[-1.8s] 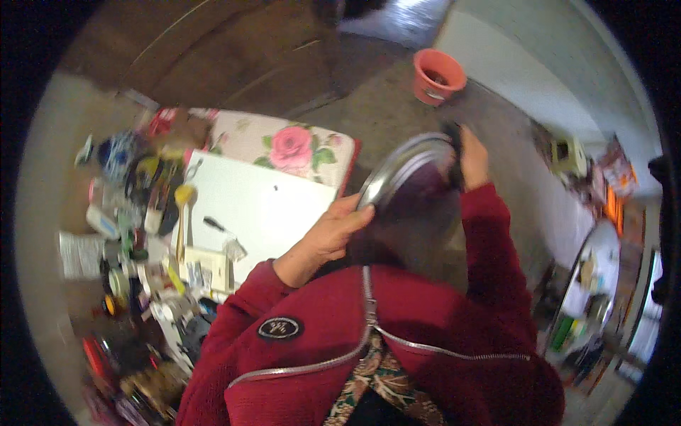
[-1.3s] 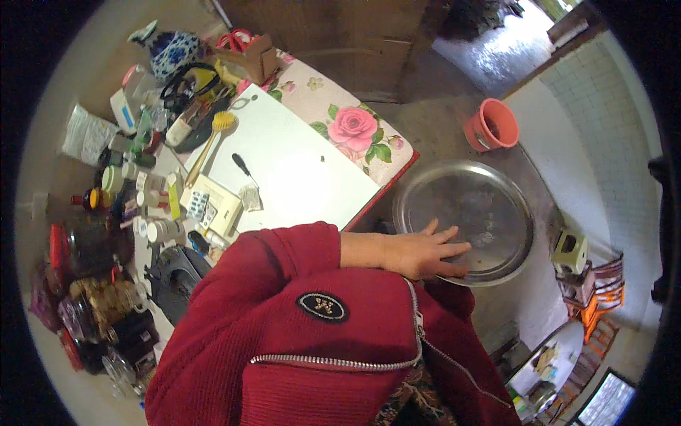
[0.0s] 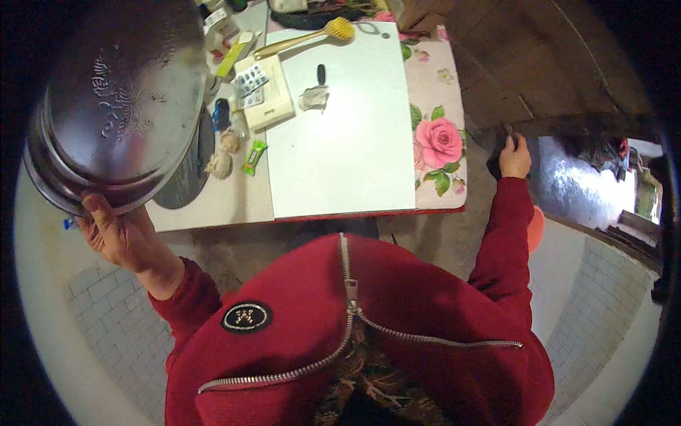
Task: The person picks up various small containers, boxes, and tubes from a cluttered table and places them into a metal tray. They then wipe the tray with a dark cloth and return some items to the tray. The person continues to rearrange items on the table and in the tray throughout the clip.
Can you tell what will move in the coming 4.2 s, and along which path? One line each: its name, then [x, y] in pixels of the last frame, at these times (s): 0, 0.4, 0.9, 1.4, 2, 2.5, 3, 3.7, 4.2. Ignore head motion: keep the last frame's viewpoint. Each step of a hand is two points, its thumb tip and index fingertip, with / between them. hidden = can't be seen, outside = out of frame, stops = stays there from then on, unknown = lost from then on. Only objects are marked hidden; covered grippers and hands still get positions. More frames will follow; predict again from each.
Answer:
round metal tray: [117, 106] [89, 158] [93, 162] [130, 107] [368, 113] [398, 126] [391, 127] [367, 133] [367, 133]
dark cloth: [497, 158] [284, 139] [353, 159] [404, 162] [450, 180] [478, 193] [434, 210] [414, 212] [404, 214]
wide white pill bottle with plain cap: [196, 79] [196, 79] [196, 79] [196, 79] [196, 79] [196, 79] [196, 79] [195, 78] [264, 60]
left hand: [88, 201]/[82, 176] [82, 247]/[76, 230] [92, 242]/[85, 226] [125, 207]/[119, 186] [316, 198]/[333, 174] [383, 192]/[391, 179] [362, 203]/[373, 180] [216, 83]/[175, 83] [284, 74]/[266, 48]
right hand: [503, 140]/[510, 136] [293, 166]/[286, 146] [362, 185]/[350, 171] [416, 173]/[416, 157] [412, 85]/[416, 68] [487, 181]/[488, 175] [438, 181]/[441, 197] [421, 184]/[431, 198] [417, 192]/[421, 205]

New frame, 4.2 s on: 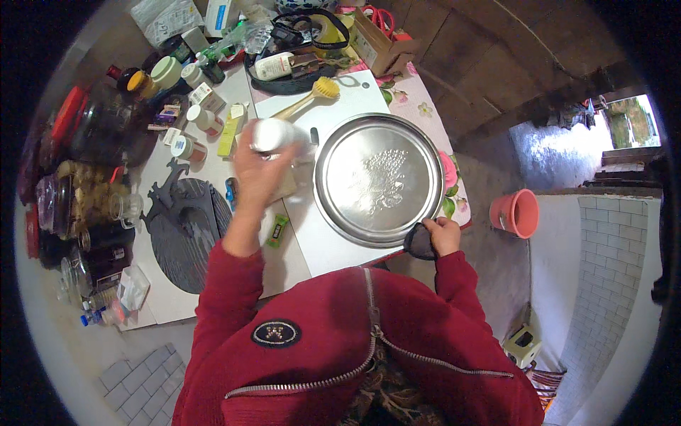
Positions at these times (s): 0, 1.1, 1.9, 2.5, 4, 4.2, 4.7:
wide white pill bottle with plain cap: [273, 136] [370, 137] stops
white pill bottle with blue-printed cap: [187, 149] [182, 146] [342, 150] stops
slim white bottle with red-marked label: [204, 119] [204, 119] [204, 119] [200, 116] hidden hidden [401, 131]
small white and green box: [173, 136] [173, 136] [173, 136] [173, 136] [173, 136] [173, 136] [216, 144]
left hand: [293, 146]/[269, 122] [208, 137]/[166, 154] [349, 163]/[333, 135] [223, 114]/[184, 116] [406, 147]/[410, 118] [418, 142]/[423, 117] [210, 122]/[165, 123]

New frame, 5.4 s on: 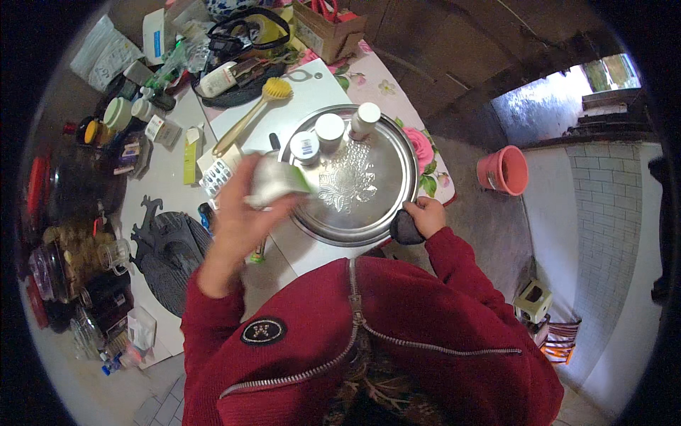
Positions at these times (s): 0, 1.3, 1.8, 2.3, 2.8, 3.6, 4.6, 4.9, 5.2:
small white and green box: [279, 181] [394, 152] stops
white medicine box with red logo: [163, 131] [160, 130] [150, 145] [308, 183] stops
long yellow-green box: [191, 157] [191, 157] [191, 157] [191, 157] [191, 157] [160, 163] [370, 137] [378, 132] [383, 136]
left hand: [289, 196]/[262, 155] [166, 138]/[145, 123] [159, 157]/[139, 137] [310, 198]/[294, 163] [211, 174]/[186, 164] [164, 175]/[156, 165] [365, 155]/[358, 133] [373, 153]/[364, 130] [368, 178]/[359, 151]

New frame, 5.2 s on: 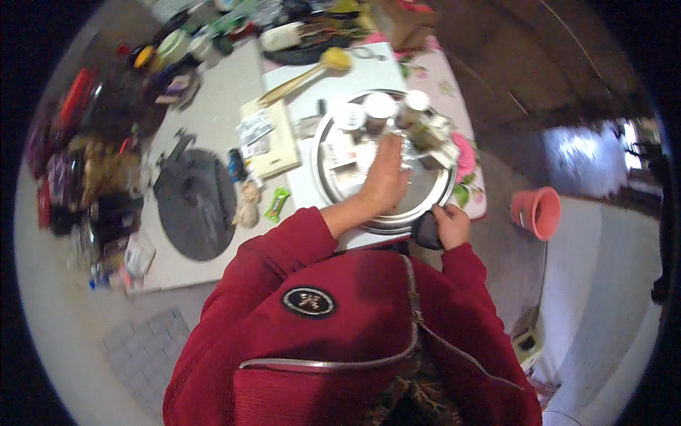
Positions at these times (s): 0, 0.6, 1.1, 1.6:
pill blister packs: [255, 132] [255, 132] [262, 128] [323, 193]
left hand: [405, 169]/[403, 140] [260, 154]/[239, 126] [264, 146]/[252, 118] [316, 203]/[310, 174]

